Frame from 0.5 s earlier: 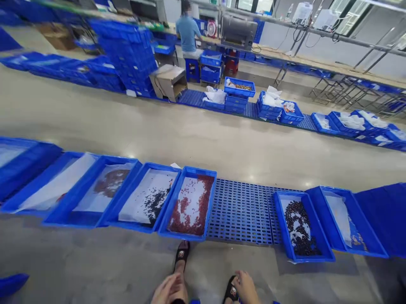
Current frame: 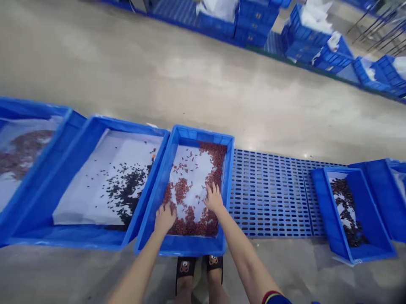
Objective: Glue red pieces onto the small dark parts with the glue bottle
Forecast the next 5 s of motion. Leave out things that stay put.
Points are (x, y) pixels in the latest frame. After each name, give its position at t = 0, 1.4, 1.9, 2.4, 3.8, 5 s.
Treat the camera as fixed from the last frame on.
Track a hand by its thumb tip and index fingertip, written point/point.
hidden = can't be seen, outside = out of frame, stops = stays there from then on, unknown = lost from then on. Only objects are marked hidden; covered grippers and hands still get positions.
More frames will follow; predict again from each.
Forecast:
handful of small red pieces: (189, 225) (182, 226) (188, 232) (177, 212) hidden hidden
left hand: (172, 213)/(171, 205) (178, 224)/(177, 226) (180, 224)/(183, 230) unknown
right hand: (204, 203)/(206, 188) (185, 224)/(181, 226) unknown

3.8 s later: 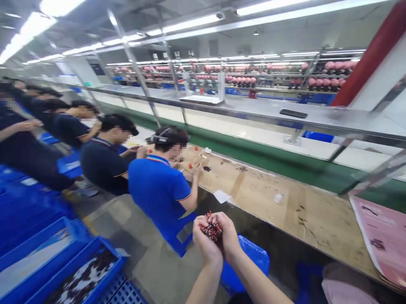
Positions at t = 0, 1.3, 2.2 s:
handful of small red pieces: (213, 230) (267, 186) (267, 191)
left hand: (198, 219)/(203, 230) (264, 180)/(265, 180) (259, 196)/(263, 193)
right hand: (217, 213)/(212, 222) (273, 186)/(272, 188) (260, 198)/(265, 193)

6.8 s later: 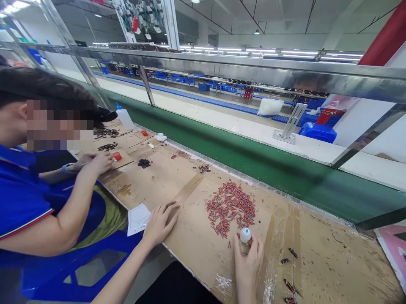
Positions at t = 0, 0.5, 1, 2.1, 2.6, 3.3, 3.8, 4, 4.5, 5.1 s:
small glue bottle with teal nozzle: (246, 236) (248, 246) (257, 249) (242, 266) (231, 260) (227, 260) (224, 259) stops
left hand: (176, 214)/(179, 207) (174, 216)/(178, 210) (178, 214)/(181, 209) (205, 250)/(207, 249) (203, 248)/(205, 244) (201, 249)/(205, 251) stops
right hand: (238, 236)/(248, 230) (241, 242)/(249, 244) (247, 243)/(255, 250) (240, 264)/(243, 256) (231, 253)/(230, 264) (225, 253)/(224, 259) stops

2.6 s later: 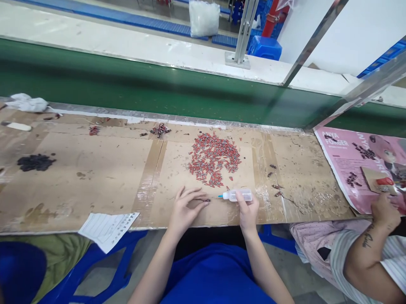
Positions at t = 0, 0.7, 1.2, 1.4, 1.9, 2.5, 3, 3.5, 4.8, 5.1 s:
small glue bottle with teal nozzle: (237, 196) (234, 197) (232, 197) (232, 197) (234, 197) (232, 197) (255, 190) (245, 182) stops
left hand: (207, 200)/(207, 196) (206, 202)/(210, 201) (207, 202)/(209, 203) (207, 203)/(209, 203) (207, 203)/(209, 203) (207, 203)/(209, 203) (206, 203)/(208, 203) (202, 200)/(203, 198) (207, 198)/(209, 196) (212, 202)/(216, 199)
right hand: (235, 191)/(237, 198) (230, 194)/(230, 197) (227, 195)/(228, 199) (228, 196)/(227, 198) (230, 195)/(229, 198) (228, 195)/(228, 198) (251, 192)/(255, 190) (238, 194)/(248, 194) (223, 193)/(219, 195) (219, 198)/(213, 198)

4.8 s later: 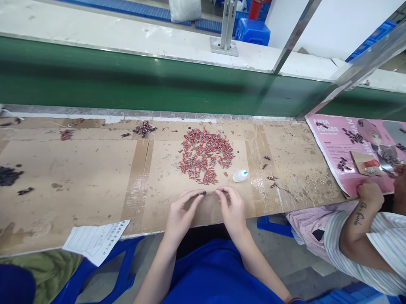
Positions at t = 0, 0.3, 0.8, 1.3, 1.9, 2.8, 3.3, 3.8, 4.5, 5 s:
small glue bottle with teal nozzle: (240, 176) (240, 176) (240, 176) (240, 176) (240, 176) (240, 176) (240, 175) (235, 186) (222, 187) (220, 187)
small dark part: (204, 193) (209, 196) (212, 199) (215, 200) (218, 205) hidden hidden hidden hidden hidden
small dark part: (25, 191) (25, 191) (25, 191) (25, 191) (25, 191) (152, 196) (193, 197) (196, 195) (197, 192) (198, 192)
single small red piece: (216, 192) (212, 196) (214, 199) (217, 200) (220, 203) hidden hidden hidden hidden hidden
left hand: (202, 197)/(205, 193) (207, 200)/(211, 196) (211, 202)/(214, 199) (215, 201)/(214, 199) (214, 206)/(216, 208) unknown
right hand: (219, 190)/(214, 191) (214, 195)/(209, 196) (212, 200)/(213, 198) (219, 203)/(217, 197) (217, 208)/(219, 195) (255, 182)/(267, 169) (234, 181)/(240, 174) (243, 181)/(235, 181) (217, 187)/(218, 188) (215, 186)/(216, 187)

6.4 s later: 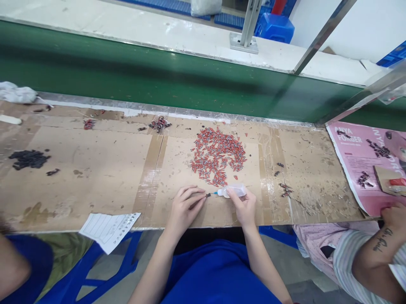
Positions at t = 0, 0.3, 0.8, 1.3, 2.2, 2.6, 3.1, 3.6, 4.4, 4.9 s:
small glue bottle with teal nozzle: (233, 192) (258, 187) (255, 184) (257, 183) stops
small dark part: (208, 195) (206, 195) hidden hidden (210, 196) (211, 199) (214, 200) (217, 203) hidden hidden
small dark part: (53, 172) (53, 172) (53, 172) (53, 172) (53, 172) (53, 172) (53, 172) (53, 172) (121, 176) (158, 177)
single small red piece: hidden hidden hidden (236, 182) (212, 196) (213, 199) (216, 199) (219, 203) hidden hidden
left hand: (204, 197)/(208, 196) (204, 198)/(207, 195) (232, 175)/(236, 178) (233, 188)/(234, 191) (204, 197)/(209, 197) (207, 200)/(211, 200) (214, 204)/(216, 200) (218, 205)/(219, 204) (76, 164)/(88, 161) (158, 177)/(158, 177)
right hand: (228, 189)/(228, 190) (250, 187)/(257, 185) (245, 185)/(263, 176) (236, 196)/(233, 188) (213, 196)/(208, 195) (212, 199)/(210, 198) (217, 202)/(214, 198) (218, 207)/(218, 201) (262, 187)/(285, 170) (247, 182)/(260, 171)

